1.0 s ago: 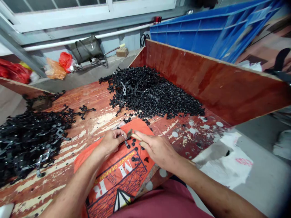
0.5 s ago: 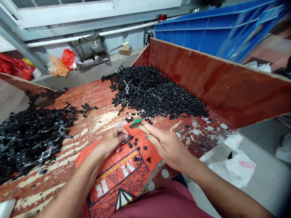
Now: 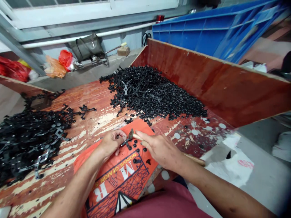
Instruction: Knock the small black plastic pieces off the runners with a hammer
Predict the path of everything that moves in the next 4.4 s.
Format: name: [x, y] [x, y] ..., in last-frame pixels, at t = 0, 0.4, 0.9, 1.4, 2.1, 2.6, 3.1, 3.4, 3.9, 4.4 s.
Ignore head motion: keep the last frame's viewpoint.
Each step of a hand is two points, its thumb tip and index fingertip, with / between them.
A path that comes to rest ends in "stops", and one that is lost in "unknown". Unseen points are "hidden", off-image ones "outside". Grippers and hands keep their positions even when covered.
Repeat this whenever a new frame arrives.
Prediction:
small hammer with green head and wooden handle: [139, 138] [145, 131] [136, 140] [144, 157] [119, 152] [133, 137] [143, 142] [143, 145] [131, 152] [131, 151]
black plastic runner: [124, 142] [125, 141] [123, 142] [112, 143] [92, 159] [105, 157] [116, 156] [117, 157] [115, 156] [117, 154]
left hand: [129, 138]/[127, 138] [129, 138]/[126, 138] [130, 138]/[126, 139] [120, 145]/[117, 142] [100, 151]/[97, 153] [109, 152]/[107, 151] [123, 149]/[118, 149] [123, 150]/[118, 151] [122, 150]/[119, 151] [108, 151]/[108, 143]
right hand: [144, 141]/[135, 131] [149, 136]/[139, 126] [141, 143]/[134, 132] [148, 159]/[148, 163] [130, 156]/[129, 157] [135, 142]/[135, 145] [146, 147]/[150, 151] [144, 149]/[141, 148] [141, 155]/[129, 144] [139, 156]/[127, 146]

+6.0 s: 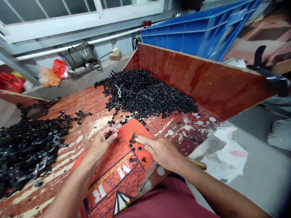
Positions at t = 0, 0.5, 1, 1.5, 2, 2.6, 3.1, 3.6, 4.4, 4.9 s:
small hammer with green head and wooden handle: [140, 142] [142, 139] [141, 139] [135, 138] [137, 132] [132, 137] [141, 136] [139, 135] [139, 136] [140, 133]
black plastic runner: [113, 133] [116, 140] [121, 138] [119, 139] [121, 140] [118, 138] [118, 146] hidden hidden [116, 120]
black plastic runner: hidden hidden hidden hidden hidden hidden hidden hidden [107, 127] [116, 139]
left hand: [120, 133]/[118, 134] [121, 138]/[120, 138] [126, 136]/[122, 135] [125, 136]/[122, 137] [124, 138]/[122, 138] [124, 137]/[123, 138] [121, 153]/[122, 134] outside [108, 124]/[107, 118] [111, 137]/[107, 132]
right hand: [146, 145]/[136, 137] [147, 142]/[136, 134] [146, 142]/[137, 134] [139, 143]/[130, 134] [139, 139]/[130, 128] [137, 140]/[128, 131] [143, 138]/[136, 131] [142, 138]/[134, 131] [143, 139]/[134, 132] [139, 140]/[141, 143]

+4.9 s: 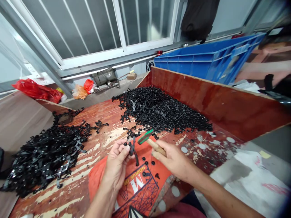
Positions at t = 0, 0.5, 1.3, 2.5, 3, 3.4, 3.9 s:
small hammer with green head and wooden handle: [155, 146] [159, 147] [163, 157] [164, 156] [163, 156] [155, 158] [158, 156]
black plastic runner: [133, 150] [141, 148] [137, 158] stops
left hand: [131, 147]/[125, 142] [129, 158]/[135, 152] [139, 163]/[136, 153] [141, 154]/[135, 158] [141, 156]/[136, 160] stops
right hand: [154, 153]/[156, 156] [154, 153]/[153, 151] [152, 157]/[149, 157] [165, 162]/[160, 158] [165, 161]/[162, 162] [160, 163]/[149, 151] [163, 161]/[153, 150]

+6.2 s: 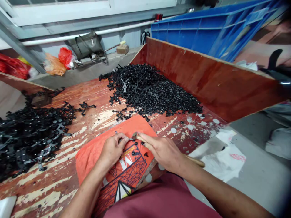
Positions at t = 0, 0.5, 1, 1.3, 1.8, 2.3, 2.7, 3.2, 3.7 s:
small hammer with green head and wooden handle: [142, 139] [148, 131] [123, 139] [121, 139] [140, 134] [138, 135] [131, 139] stops
black plastic runner: hidden [117, 141] [84, 165] [87, 163] [114, 141] stops
right hand: [148, 143]/[139, 132] [147, 137]/[143, 133] [126, 140]/[127, 142] [123, 141]/[121, 140] [142, 137]/[134, 130] [140, 138]/[131, 131] [135, 142]/[126, 135] stops

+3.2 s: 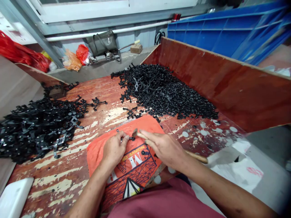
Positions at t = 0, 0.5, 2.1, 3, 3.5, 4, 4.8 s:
small hammer with green head and wooden handle: [143, 136] [142, 138] [163, 147] [166, 153] [165, 155] [158, 155] [166, 145]
black plastic runner: [125, 137] [124, 137] [133, 143] [138, 159] [138, 160] [140, 160] [144, 159]
left hand: [127, 136]/[126, 142] [127, 135]/[127, 138] [137, 134]/[134, 147] [139, 149]/[132, 160] [138, 150]/[138, 160] unknown
right hand: [148, 141]/[139, 132] [146, 140]/[137, 132] [158, 153]/[155, 151] [167, 157]/[159, 153] [171, 162]/[159, 146] [166, 162]/[155, 149] [160, 151]/[153, 144]

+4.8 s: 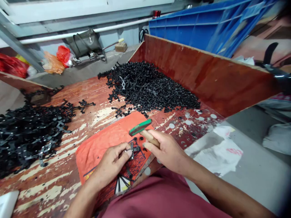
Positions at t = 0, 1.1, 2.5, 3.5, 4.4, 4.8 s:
small hammer with green head and wooden handle: [150, 137] [158, 138] [144, 139] [151, 134] [142, 134] [132, 136]
black plastic runner: [131, 154] [131, 141] [129, 141] [130, 140] [120, 139] [95, 158]
left hand: [132, 150]/[129, 159] [130, 136]/[127, 144] [129, 137]/[128, 144] [129, 136]/[127, 144] [121, 135]/[120, 142] [99, 153]/[97, 157]
right hand: [144, 144]/[138, 139] [158, 142]/[152, 135] [149, 143]/[140, 133] [155, 139]/[145, 129] [144, 137]/[143, 138] [136, 135]/[136, 139]

